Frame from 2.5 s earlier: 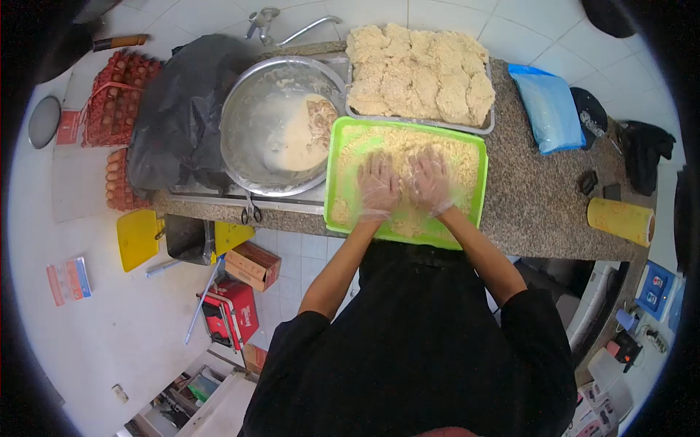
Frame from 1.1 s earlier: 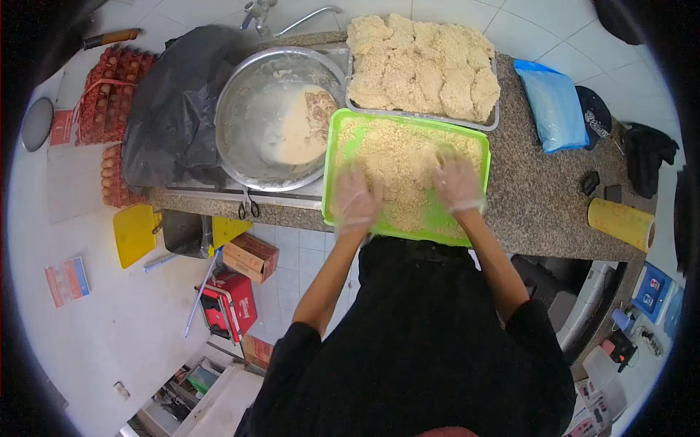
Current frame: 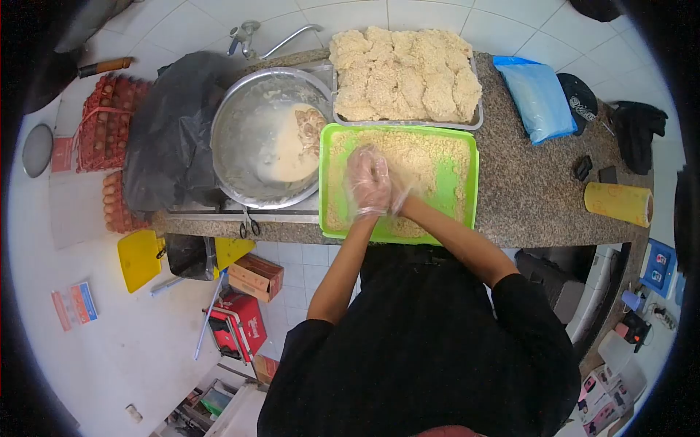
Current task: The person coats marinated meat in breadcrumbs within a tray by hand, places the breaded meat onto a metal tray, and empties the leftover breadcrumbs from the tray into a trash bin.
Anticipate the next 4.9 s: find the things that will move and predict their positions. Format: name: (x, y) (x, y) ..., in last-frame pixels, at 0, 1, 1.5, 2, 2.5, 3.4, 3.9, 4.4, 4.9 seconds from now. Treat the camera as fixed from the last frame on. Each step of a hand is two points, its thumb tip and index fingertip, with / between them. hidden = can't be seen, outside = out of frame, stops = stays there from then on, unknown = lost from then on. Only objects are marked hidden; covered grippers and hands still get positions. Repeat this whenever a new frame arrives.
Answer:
breaded meat piece: hidden (422, 186) (431, 194) (418, 167) (419, 157) (421, 166) (423, 170) (425, 178) (458, 61)
left hand: (380, 161)/(373, 152) (399, 172)/(380, 146) stops
right hand: (368, 184)/(364, 165) (420, 181)/(423, 174) (437, 191)/(446, 182) (439, 187)/(441, 171) (421, 198)/(430, 191) (395, 171)/(394, 146) (417, 158)/(428, 153) (436, 174)/(430, 158) (458, 51)/(458, 43)

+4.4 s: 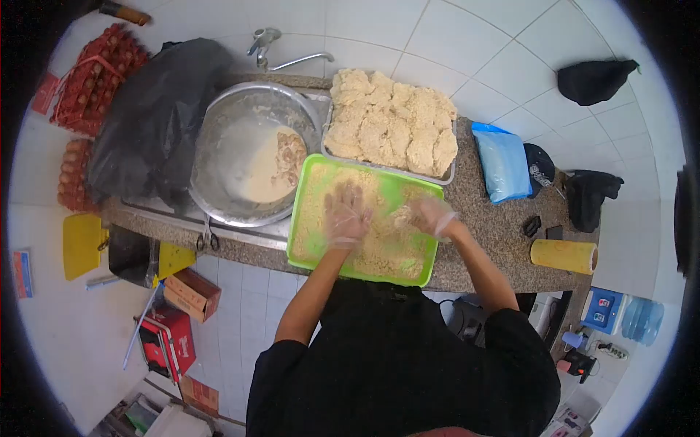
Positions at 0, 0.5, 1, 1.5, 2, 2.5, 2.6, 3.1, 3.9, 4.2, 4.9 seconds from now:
green plastic tray: (366, 220) (366, 220) (366, 220) (366, 220) (366, 220) (366, 220) (366, 220) (366, 220) (373, 225) (369, 242) (226, 279)
breaded meat piece: (396, 222) (444, 122) (439, 114) (439, 114) (439, 114) (439, 114) (439, 114) hidden hidden hidden hidden
breaded meat piece: hidden hidden hidden (347, 213) (343, 218) (356, 122) (358, 121) hidden hidden hidden hidden
left hand: (370, 210)/(356, 186) (370, 210)/(357, 185) (363, 205)/(351, 181) (331, 239)/(321, 222) (329, 237)/(320, 222) (329, 239)/(319, 220) (329, 239)/(320, 222) (338, 243)/(333, 227) (310, 267)/(302, 255) (251, 336)/(243, 327) (211, 377)/(215, 377)
right hand: (408, 220)/(405, 205) (448, 113)/(449, 106) (425, 141)/(427, 129) (344, 214)/(352, 196) (341, 230)/(342, 217) (359, 123)/(367, 108) (366, 113)/(374, 97) (442, 215)/(451, 213) (423, 249)/(419, 243) (422, 285)/(422, 271) (257, 323)/(265, 307)

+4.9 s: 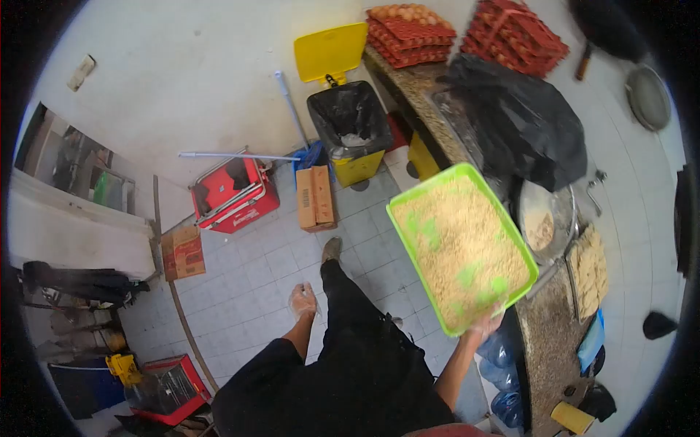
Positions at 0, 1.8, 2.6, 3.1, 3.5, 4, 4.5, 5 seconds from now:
green plastic tray: (463, 248) (354, 105) (459, 167) (522, 330) (500, 326) (452, 347) (448, 344) (444, 352)
left hand: (307, 284)/(303, 287) (272, 246)/(273, 246) (308, 223)/(301, 222) (433, 246)/(424, 241) (526, 293)/(519, 291) (470, 320)/(460, 312) (468, 314)/(458, 308) (465, 315)/(453, 310)
right hand: (497, 302)/(501, 297) (361, 94)/(365, 96) (492, 223)/(495, 222) (546, 367)/(544, 363) (529, 369)/(527, 365) (545, 387)/(546, 384) (567, 322)/(575, 312) (563, 283)/(568, 268)

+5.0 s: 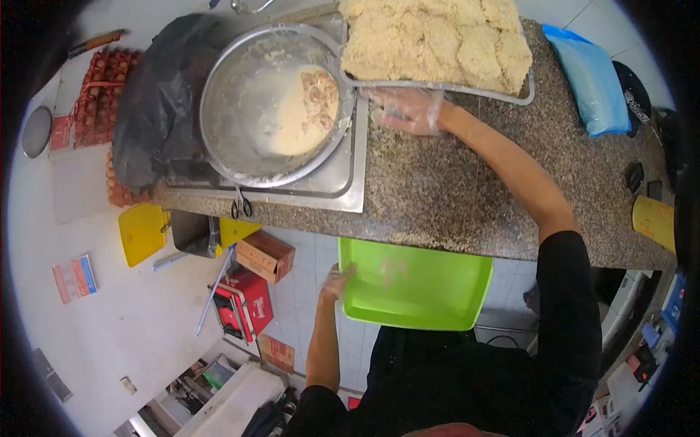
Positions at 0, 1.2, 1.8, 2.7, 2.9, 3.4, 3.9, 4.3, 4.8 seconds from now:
green plastic tray: (413, 284) (413, 287) (410, 286) (396, 293) (407, 297) (412, 322) (422, 306) (466, 286) (482, 272)
left hand: (356, 267)/(351, 267) (355, 273)/(351, 268) (350, 275)/(347, 271) (327, 297)/(319, 294) (346, 308)/(340, 312) (357, 332)/(355, 338) (371, 307)/(360, 303) (422, 262)/(417, 265) (430, 259)/(427, 257)
right hand: (384, 122)/(366, 93) (398, 235)/(390, 189) (398, 323)/(392, 295) (571, 208)/(578, 179) (559, 68)/(555, 46) (554, 120)/(541, 99) (534, 114)/(530, 89) (533, 210)/(525, 180) (551, 178)/(550, 141)

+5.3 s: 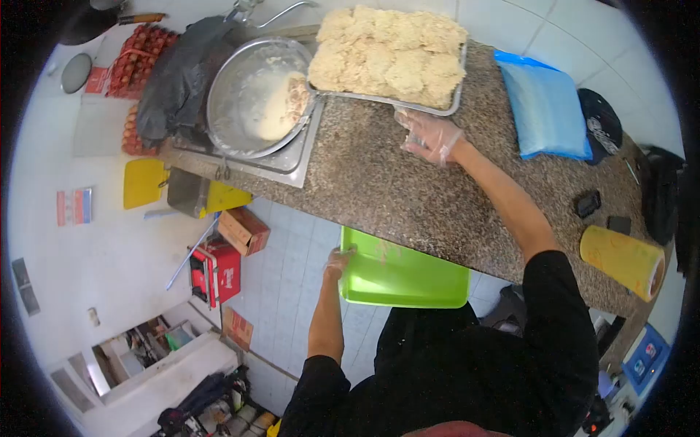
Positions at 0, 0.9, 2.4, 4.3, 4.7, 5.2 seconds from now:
green plastic tray: (404, 268) (382, 261) (238, 225) (152, 192) (204, 191) (293, 246)
left hand: (356, 249)/(355, 249) (334, 242)/(336, 245) (227, 227)/(236, 232) (192, 247)/(199, 246) (166, 222)/(177, 220) (241, 217)/(243, 215)
right hand: (409, 152)/(398, 121) (358, 195)/(347, 164) (233, 228)/(227, 208) (155, 186)/(155, 178) (221, 198)/(226, 187) (343, 285)/(360, 278)

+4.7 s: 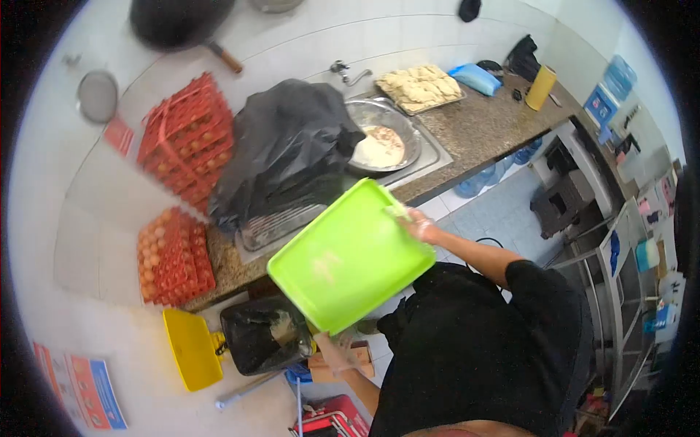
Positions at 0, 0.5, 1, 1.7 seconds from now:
green plastic tray: (351, 257) (488, 175) (467, 159) (466, 152)
left hand: (317, 335)/(324, 329) (446, 194)/(444, 195) (452, 172)/(437, 167) (448, 157)/(442, 162)
right hand: (397, 223)/(392, 215) (519, 166)/(516, 166) (523, 126)/(524, 125) (510, 90)/(510, 94)

